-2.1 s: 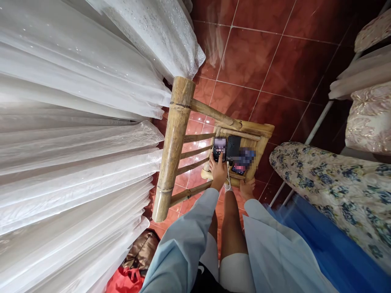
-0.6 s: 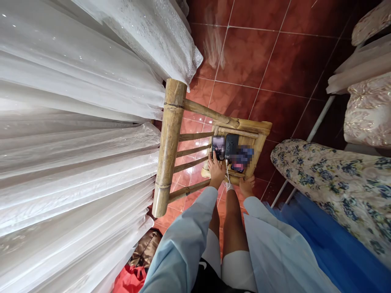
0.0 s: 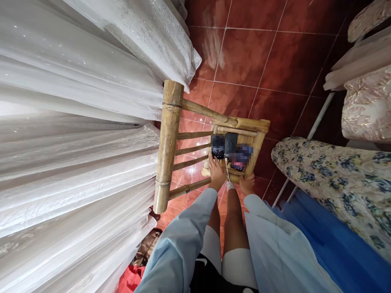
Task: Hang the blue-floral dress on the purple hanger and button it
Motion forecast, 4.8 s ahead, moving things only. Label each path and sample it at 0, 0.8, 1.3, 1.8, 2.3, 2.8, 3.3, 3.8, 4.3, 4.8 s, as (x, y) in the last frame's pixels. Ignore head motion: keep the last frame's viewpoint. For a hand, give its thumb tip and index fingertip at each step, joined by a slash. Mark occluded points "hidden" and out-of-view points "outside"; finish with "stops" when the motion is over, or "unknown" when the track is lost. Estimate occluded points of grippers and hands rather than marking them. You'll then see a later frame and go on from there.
left hand: (223, 169)/(216, 156) (223, 167)/(218, 152) (220, 158)/(220, 144) (218, 160)/(214, 149) (221, 154)/(219, 142) (221, 151)/(221, 139) (218, 159)/(210, 147) (219, 158)/(212, 149) (218, 161)/(211, 149) (218, 162)/(212, 149)

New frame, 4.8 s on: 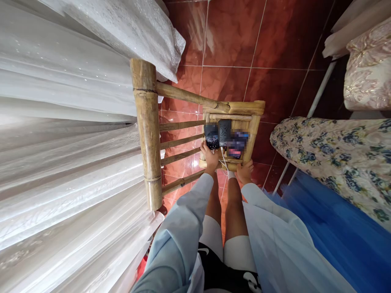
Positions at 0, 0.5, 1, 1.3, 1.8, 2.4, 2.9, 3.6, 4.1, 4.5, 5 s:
left hand: (214, 152)/(206, 139) (213, 150)/(207, 139) (213, 151)/(206, 140) (214, 150)/(207, 140) (214, 147)/(206, 140) (213, 151)/(206, 140) (213, 151)/(207, 140) (212, 151)/(206, 140) (213, 146)/(205, 138) (214, 142)/(207, 133) (214, 141)/(207, 133)

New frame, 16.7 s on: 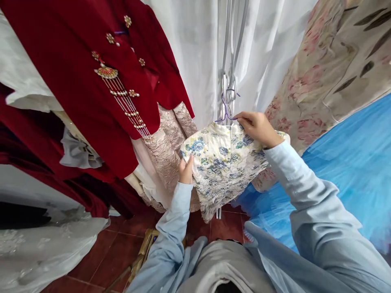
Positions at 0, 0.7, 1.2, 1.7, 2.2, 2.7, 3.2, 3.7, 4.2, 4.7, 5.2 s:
blue-floral dress: (223, 165) (224, 161) (217, 162) (219, 160) (218, 163) (210, 156) (215, 180) (232, 195) (234, 177) (216, 157) (215, 153)
purple wire hanger: (227, 120) (209, 120) stops
left hand: (192, 155)/(190, 151) (221, 135)/(226, 127) (222, 131)/(222, 135) (223, 129)/(221, 133) (222, 128)/(221, 133) (185, 115)/(184, 119) (201, 155)/(201, 158) (234, 185)/(232, 181) (209, 182)/(206, 186) (171, 143)/(173, 142) (191, 113)/(193, 111)
right hand: (238, 120)/(232, 119) (228, 130)/(226, 128) (226, 135)/(226, 138) (224, 135)/(226, 139) (224, 139)/(225, 143) (220, 170)/(221, 172) (205, 177)/(209, 162) (241, 174)/(234, 173) (244, 134)/(242, 145) (241, 135)/(250, 146) (244, 132)/(247, 142)

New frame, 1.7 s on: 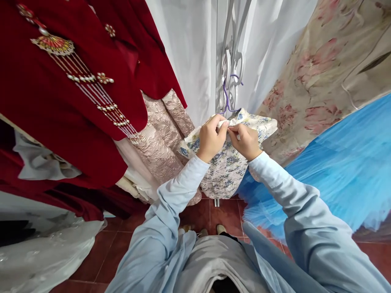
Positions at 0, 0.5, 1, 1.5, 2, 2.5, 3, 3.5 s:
blue-floral dress: (224, 160) (222, 162) (212, 155) (219, 179) (241, 196) (240, 176) (219, 155) (218, 150)
left hand: (227, 122)/(226, 128) (226, 121)/(225, 127) (180, 107)/(179, 112) (201, 153)/(201, 157) (241, 185)/(237, 179) (212, 182)/(209, 186) (165, 141)/(167, 140) (186, 104)/(187, 102)
right hand: (229, 130)/(230, 134) (227, 134)/(229, 139) (222, 166)/(224, 169) (208, 177)/(210, 160) (250, 173)/(241, 172) (251, 127)/(247, 140) (247, 129)/(256, 140) (250, 125)/(252, 136)

